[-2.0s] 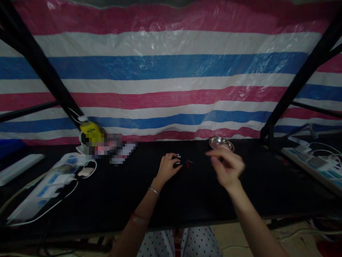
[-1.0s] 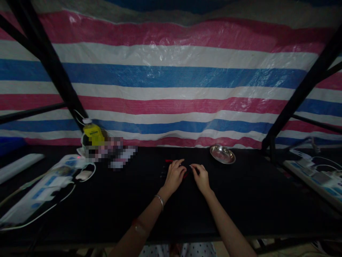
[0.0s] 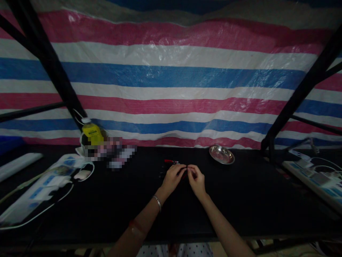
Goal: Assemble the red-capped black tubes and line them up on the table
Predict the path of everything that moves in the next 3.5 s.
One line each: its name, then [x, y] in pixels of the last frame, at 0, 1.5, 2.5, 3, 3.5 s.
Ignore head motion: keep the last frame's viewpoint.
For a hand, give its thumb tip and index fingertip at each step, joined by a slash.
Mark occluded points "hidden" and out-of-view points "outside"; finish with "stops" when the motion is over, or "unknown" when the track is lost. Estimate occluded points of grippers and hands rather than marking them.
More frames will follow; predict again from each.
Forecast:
left hand: [185, 170]/[187, 167] [185, 171]/[186, 168] [182, 167]/[180, 164] [170, 164]/[166, 161] [167, 165]/[166, 160]
right hand: [188, 170]/[188, 168] [188, 169]/[189, 170] [196, 166]/[196, 165] [187, 166]/[186, 165] [179, 164]/[177, 163]

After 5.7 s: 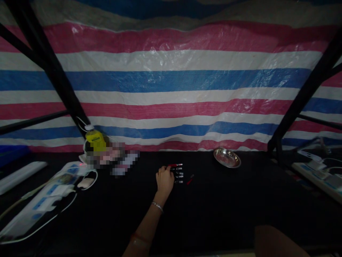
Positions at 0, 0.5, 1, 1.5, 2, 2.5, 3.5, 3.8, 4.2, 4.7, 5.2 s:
small red cap: [189, 182] [189, 182] [189, 179] [190, 177] [185, 169] [184, 173] [186, 172] [187, 171] [184, 172] hidden hidden
left hand: [170, 172]/[172, 168] [170, 173]/[172, 167] [192, 187]/[190, 181] [188, 178]/[190, 179] [183, 172]/[187, 168] [186, 174]/[186, 174] [187, 175]/[187, 171] [186, 174]/[188, 172] [187, 175]/[187, 170] [173, 168]/[169, 163] [170, 167]/[171, 162]

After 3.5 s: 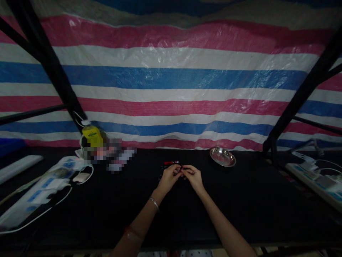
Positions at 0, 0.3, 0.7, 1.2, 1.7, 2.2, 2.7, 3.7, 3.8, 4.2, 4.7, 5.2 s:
left hand: [182, 173]/[182, 168] [181, 171]/[183, 169] [182, 173]/[183, 168] [169, 166]/[165, 161] [166, 164]/[167, 160] [167, 160]/[168, 161] [166, 161]/[166, 160] [166, 161]/[165, 159] [167, 162]/[166, 160] [170, 162]/[168, 161] [168, 162]/[167, 160] [163, 160]/[162, 160]
right hand: [182, 170]/[183, 167] [183, 168]/[185, 165] [182, 168]/[182, 165] [181, 163]/[179, 162] [180, 163]/[177, 163] [181, 162]/[179, 161] [180, 162]/[179, 161] [180, 162]/[179, 160] [181, 162]/[179, 159] [183, 159]/[181, 155] [180, 162]/[180, 155] [179, 162]/[177, 161]

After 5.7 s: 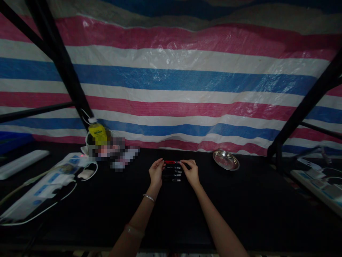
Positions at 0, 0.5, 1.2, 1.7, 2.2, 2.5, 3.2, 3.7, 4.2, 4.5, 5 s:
red pen-like tube: [172, 162] [177, 162] [175, 164] [174, 163] [173, 164] [173, 164] [174, 164] [176, 164] [176, 164] stops
black tube with silver tip: [173, 180] [173, 180] [173, 180] [173, 180] [173, 180] [173, 180] [173, 180] [175, 178] [176, 177] [178, 175] [178, 174]
left hand: [164, 161]/[162, 159] [161, 162]/[162, 160] [163, 166]/[163, 162] [164, 167]/[164, 163] [168, 167]/[167, 165] [167, 166]/[168, 167] [169, 166]/[167, 163] [173, 167]/[169, 160] [171, 166]/[172, 159] [173, 166]/[174, 161] [174, 164]/[175, 161]

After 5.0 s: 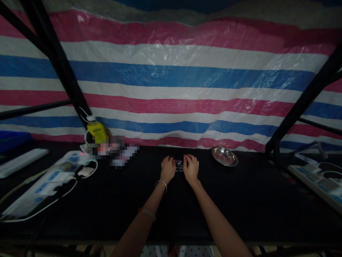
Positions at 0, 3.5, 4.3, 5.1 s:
black tube with silver tip: [177, 171] [175, 171] [176, 172] [189, 165]
left hand: [173, 161]/[174, 158] [162, 155]/[165, 156] [160, 153]/[164, 157] [159, 153]/[164, 158]

